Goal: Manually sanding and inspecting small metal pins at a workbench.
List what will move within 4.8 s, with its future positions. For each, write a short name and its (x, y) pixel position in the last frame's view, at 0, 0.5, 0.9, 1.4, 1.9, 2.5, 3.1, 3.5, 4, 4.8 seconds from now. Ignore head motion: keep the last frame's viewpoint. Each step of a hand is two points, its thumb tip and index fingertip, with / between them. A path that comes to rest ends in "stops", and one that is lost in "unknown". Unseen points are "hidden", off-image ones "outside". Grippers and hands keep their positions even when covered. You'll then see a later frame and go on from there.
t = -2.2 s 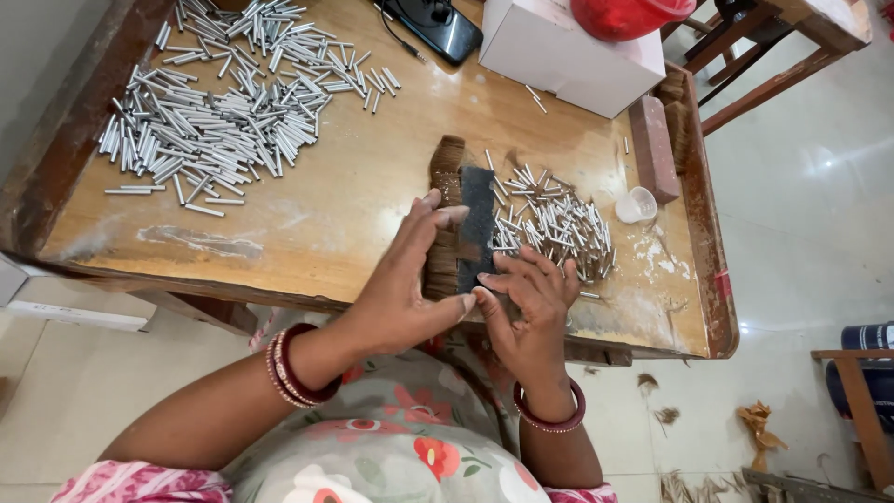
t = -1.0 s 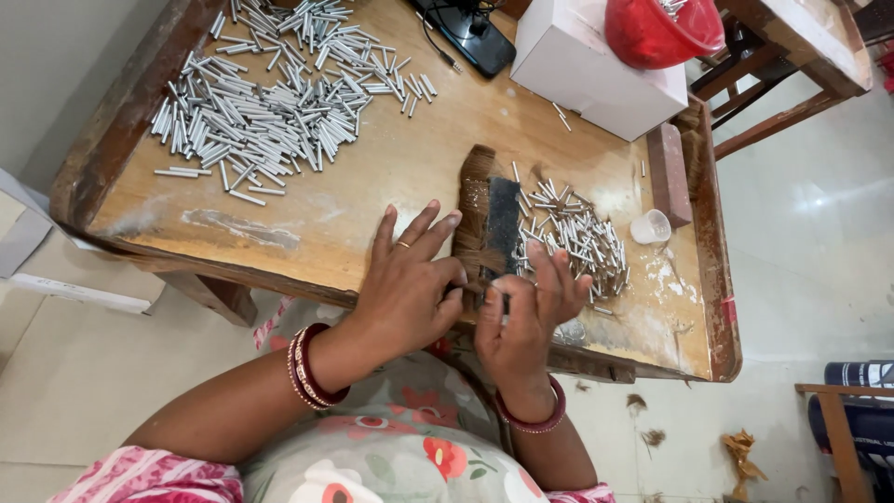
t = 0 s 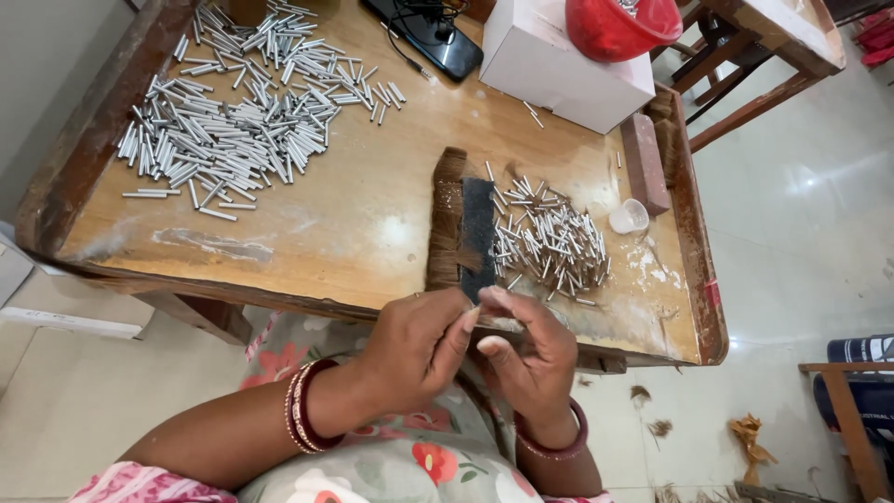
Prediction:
small silver metal tube: hidden hidden hidden (497, 297) (505, 316) (508, 324) (508, 335) hidden hidden hidden
tuft of brown bristles: (494, 324) (479, 324) (538, 325) (518, 318) (529, 329) (521, 332) (519, 344) hidden hidden hidden
left hand: (472, 312)/(458, 321) (454, 310)/(441, 315) (257, 194)/(247, 183) (492, 298)/(492, 294) (487, 301)/(492, 305) (489, 316)/(491, 316) (490, 326)/(495, 329) (461, 312)/(458, 228) (435, 283)/(416, 215) (441, 303)/(436, 292)
right hand: (485, 344)/(496, 299) (478, 323)/(484, 320) (524, 318)/(528, 313) (527, 330)/(526, 319) (521, 332)/(530, 323) (513, 332)/(533, 326) (512, 330)/(520, 333) (510, 292)/(531, 268) (474, 306)/(490, 294) (463, 293)/(466, 285)

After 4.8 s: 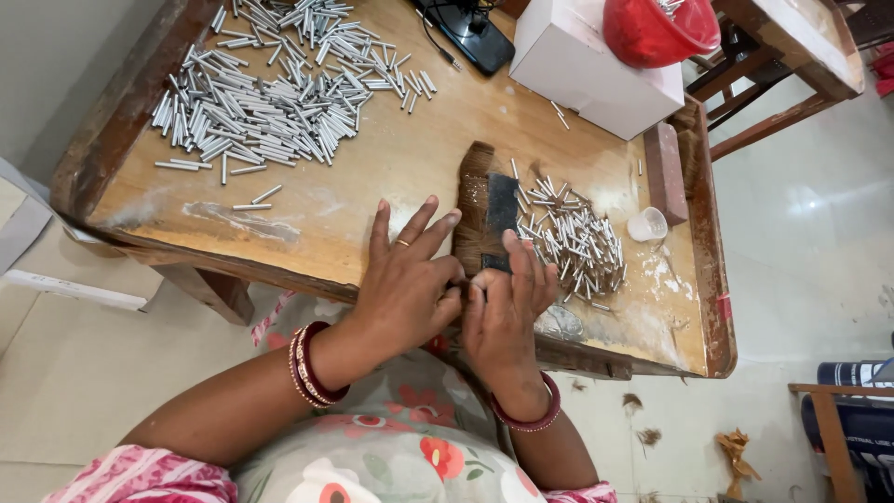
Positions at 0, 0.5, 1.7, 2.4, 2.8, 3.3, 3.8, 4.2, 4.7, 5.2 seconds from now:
small silver metal tube: (267, 193) (267, 193) (267, 193) (503, 286) (539, 308) (547, 322) (543, 329) (538, 329) hidden hidden
tuft of brown bristles: (467, 285) (514, 317) (512, 324) (531, 318) (552, 323) (545, 332) (548, 342) (541, 339) hidden hidden
left hand: (453, 294)/(449, 284) (501, 312)/(489, 315) (355, 219)/(343, 214) (491, 298)/(498, 289) (517, 294)/(516, 298) (520, 318)/(524, 318) (514, 322)/(515, 320) (511, 327)/(518, 324) (464, 299)/(482, 215) (424, 239)/(403, 181)
right hand: (475, 285)/(479, 278) (513, 320)/(518, 311) (520, 317)/(525, 316) (535, 325)/(532, 316) (557, 332)/(554, 320) (540, 329)/(556, 327) (532, 340)/(561, 329) (533, 328)/(545, 329) (506, 299)/(519, 282) (469, 299)/(479, 291)

